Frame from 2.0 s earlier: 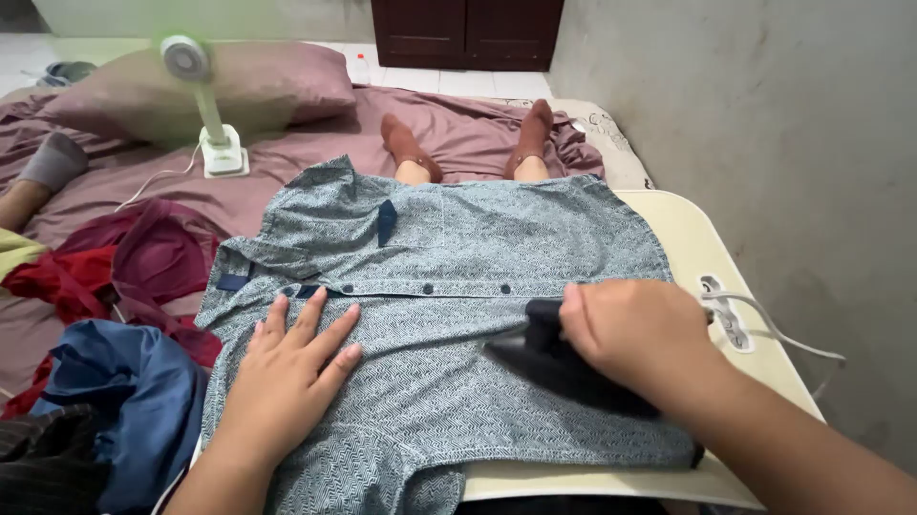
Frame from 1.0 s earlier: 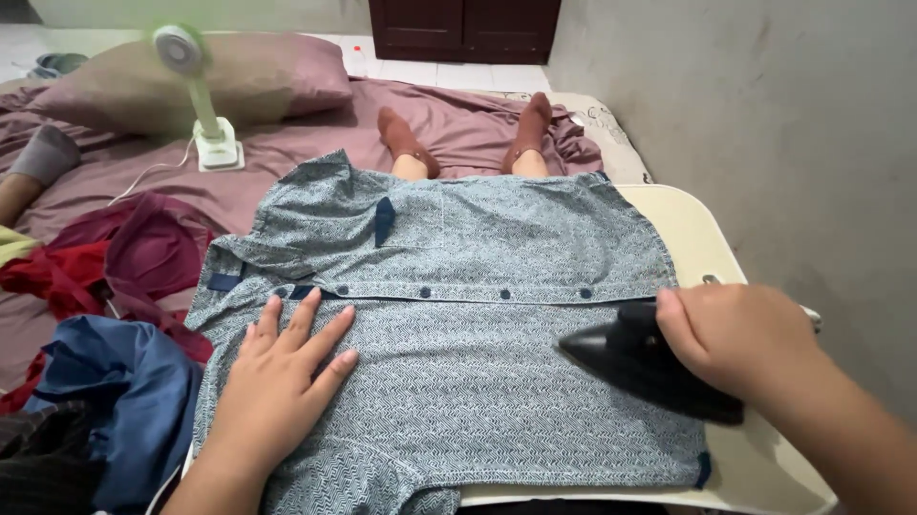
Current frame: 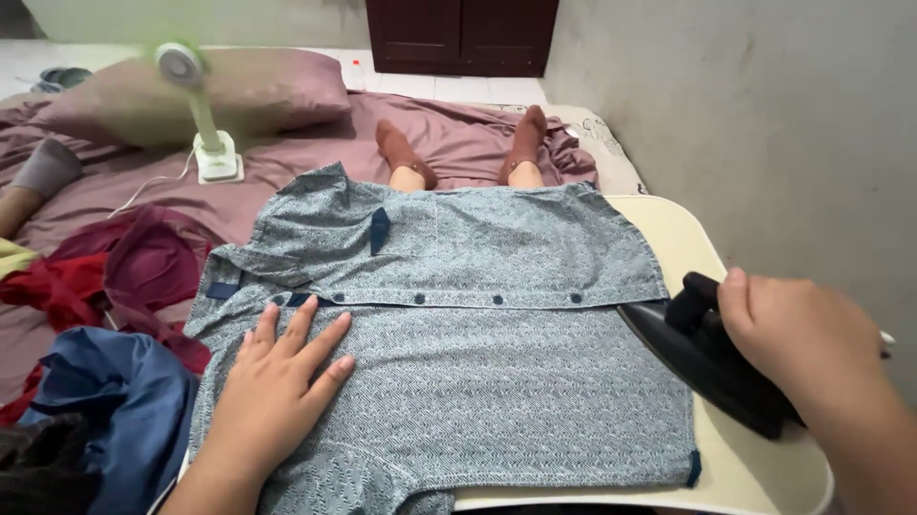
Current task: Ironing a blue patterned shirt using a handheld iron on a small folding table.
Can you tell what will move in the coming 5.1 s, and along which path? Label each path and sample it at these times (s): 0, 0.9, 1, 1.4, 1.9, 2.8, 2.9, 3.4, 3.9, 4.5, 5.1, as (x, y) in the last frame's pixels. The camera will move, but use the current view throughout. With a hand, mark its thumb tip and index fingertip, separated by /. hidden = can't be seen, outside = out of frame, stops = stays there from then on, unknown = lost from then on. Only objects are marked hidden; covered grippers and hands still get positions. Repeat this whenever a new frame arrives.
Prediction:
black handheld iron: (709, 358) (558, 356) (540, 351) (506, 356) (577, 372) (691, 341) (682, 337) (388, 390) (395, 388) (501, 392) (664, 371)
left hand: (349, 367)/(345, 317) (347, 372)/(345, 320) (348, 372)/(345, 320) (345, 373)/(343, 321) (346, 371)/(342, 319) (291, 354)/(272, 302) (276, 360)/(252, 309) (216, 369)/(253, 384) (221, 376)/(257, 380) (217, 370)/(255, 382) (210, 374)/(238, 377)
right hand: (737, 274)/(750, 317) (557, 284)/(583, 319) (536, 277)/(562, 310) (496, 292)/(527, 324) (574, 308)/(598, 339) (706, 260)/(723, 304) (697, 257)/(716, 299) (388, 376)/(395, 353) (369, 364)/(399, 339) (496, 365)/(507, 339) (652, 330)/(657, 308)

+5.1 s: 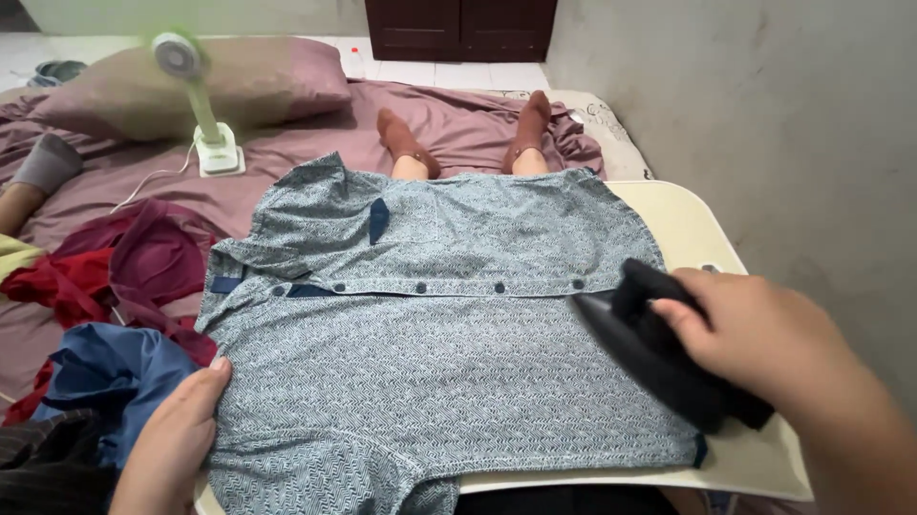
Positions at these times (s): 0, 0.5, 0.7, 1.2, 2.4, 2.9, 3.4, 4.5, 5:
black handheld iron: (669, 349) (773, 265) (773, 203) (753, 195) stops
blue patterned shirt: (436, 315) (436, 315) (436, 315) (430, 319) (456, 274) (460, 271) (457, 287) (339, 291) (250, 398)
left hand: (216, 367)/(245, 370) (209, 368)/(212, 381) (214, 369)/(198, 375) (198, 364)/(177, 362) (469, 421)/(471, 390) (491, 430)/(494, 386) (425, 295)/(399, 255) (203, 315)/(105, 244) (148, 384)/(136, 326)
right hand: (655, 310)/(660, 288) (810, 244)/(820, 244) (817, 225)/(809, 231) (767, 287)/(823, 247) (547, 485)/(555, 456) (555, 447)/(570, 433) (616, 410)/(647, 406) (628, 342)/(626, 334) (731, 392)/(755, 333)

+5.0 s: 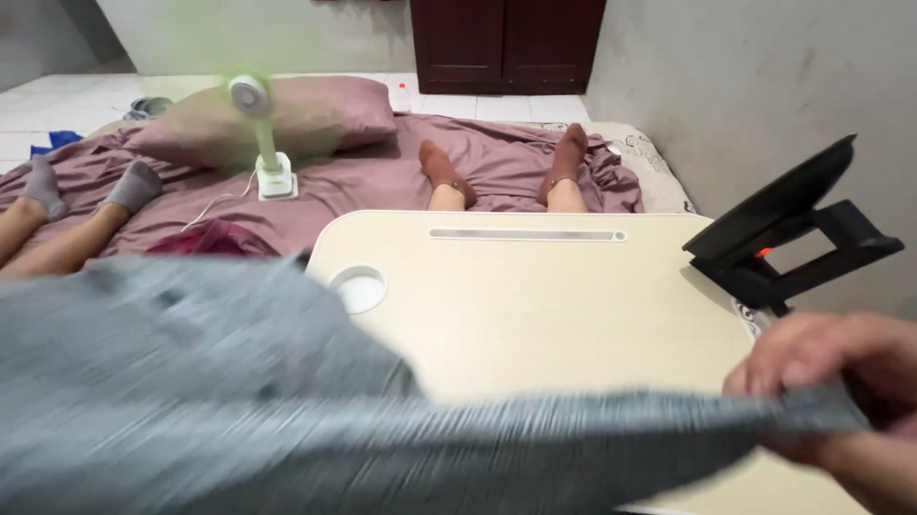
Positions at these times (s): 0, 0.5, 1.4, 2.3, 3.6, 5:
black handheld iron: (785, 229) (785, 229) (785, 229) (512, 340) (518, 347) (571, 330)
blue patterned shirt: (301, 401) (449, 411) (405, 356) (386, 350) stops
left hand: (218, 382)/(212, 331) (178, 352)/(164, 279) (420, 406)/(428, 328) (368, 403)/(348, 348) (362, 401)/(358, 349) (368, 404)/(364, 352)
right hand: (769, 433)/(793, 372) (783, 332)/(773, 277) (770, 306)/(793, 297) (509, 289)/(521, 300) (484, 293)/(506, 310) (545, 266)/(566, 290)

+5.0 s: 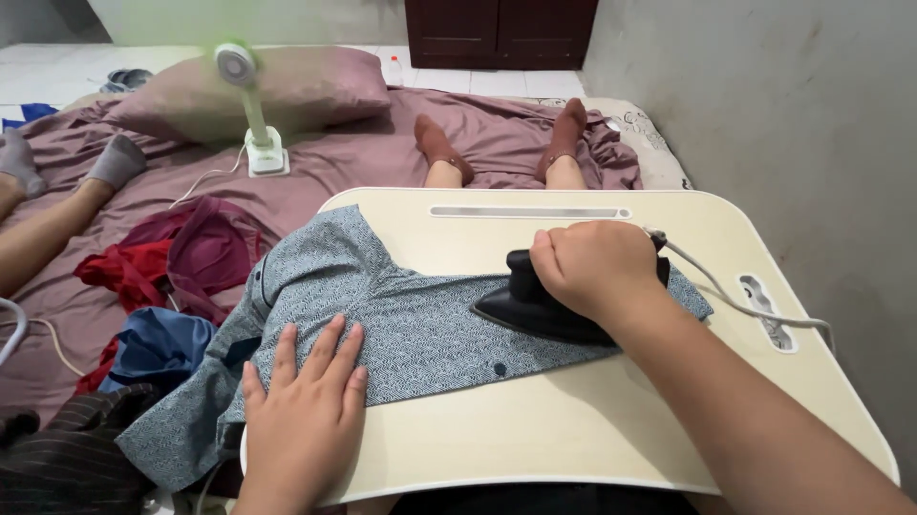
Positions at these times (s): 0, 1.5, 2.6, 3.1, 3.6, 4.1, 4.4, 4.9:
black handheld iron: (566, 303) (546, 312) (406, 299) (411, 323) (418, 330) (444, 315) (454, 320) (489, 314)
blue patterned shirt: (380, 322) (380, 322) (380, 322) (380, 322) (329, 325) (345, 324) stops
left hand: (359, 376)/(355, 325) (354, 380)/(352, 326) (280, 358)/(253, 321) (260, 342)/(243, 315) (303, 358)/(308, 331) (293, 356)/(302, 329) (286, 351)/(301, 327) (278, 351)/(270, 323)
right hand: (540, 239)/(560, 264) (511, 253)/(533, 276) (356, 244)/(386, 267) (360, 274)/(393, 293) (373, 286)/(403, 300) (399, 261)/(426, 282) (412, 276)/(440, 289) (457, 262)/(480, 280)

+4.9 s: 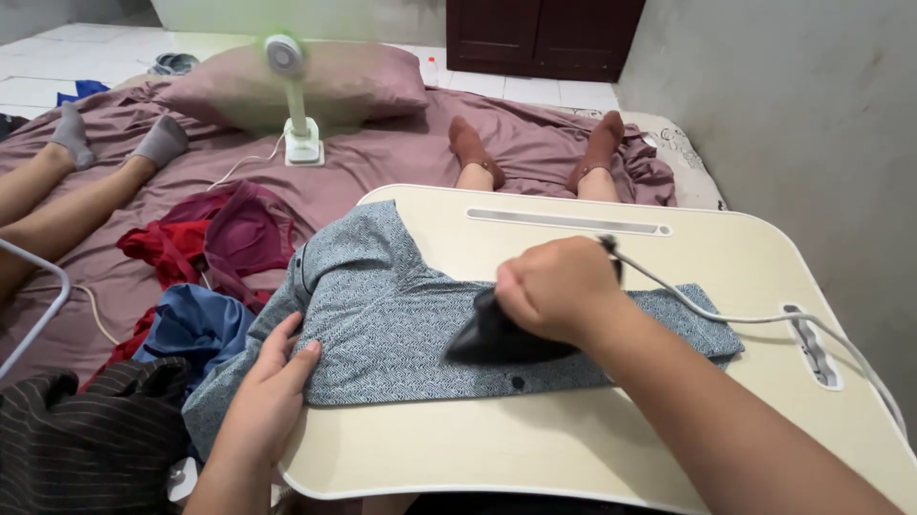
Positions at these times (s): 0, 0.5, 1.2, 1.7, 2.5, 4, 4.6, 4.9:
black handheld iron: (527, 323) (590, 319) (589, 314) (591, 321) (426, 348) (585, 333) (658, 331) (717, 325)
left hand: (314, 343)/(307, 315) (317, 344)/(310, 302) (317, 344)/(332, 318) (319, 344)/(334, 318) (266, 327)/(305, 309) (328, 344)/(325, 314) stops
right hand: (501, 269)/(521, 288) (569, 253)/(588, 281) (569, 251)/(586, 277) (572, 257)/(588, 284) (411, 319)/(438, 319) (562, 270)/(586, 294) (644, 267)/(668, 295) (723, 250)/(739, 284)

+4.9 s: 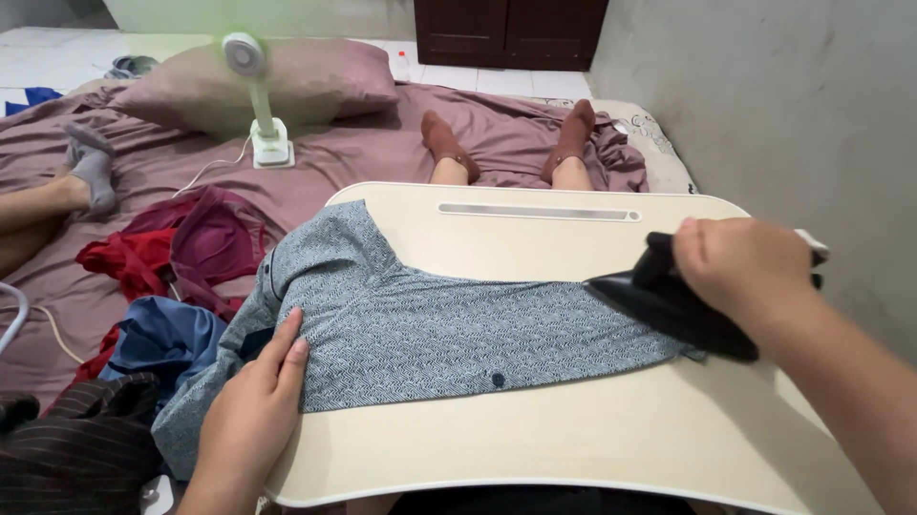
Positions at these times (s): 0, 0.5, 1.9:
black handheld iron: (685, 300) (688, 287) (809, 212)
left hand: (301, 343)/(294, 314) (303, 342)/(296, 312) (371, 395)/(338, 341)
right hand: (688, 226)/(705, 259) (694, 208)/(705, 238) (748, 307)/(743, 289)

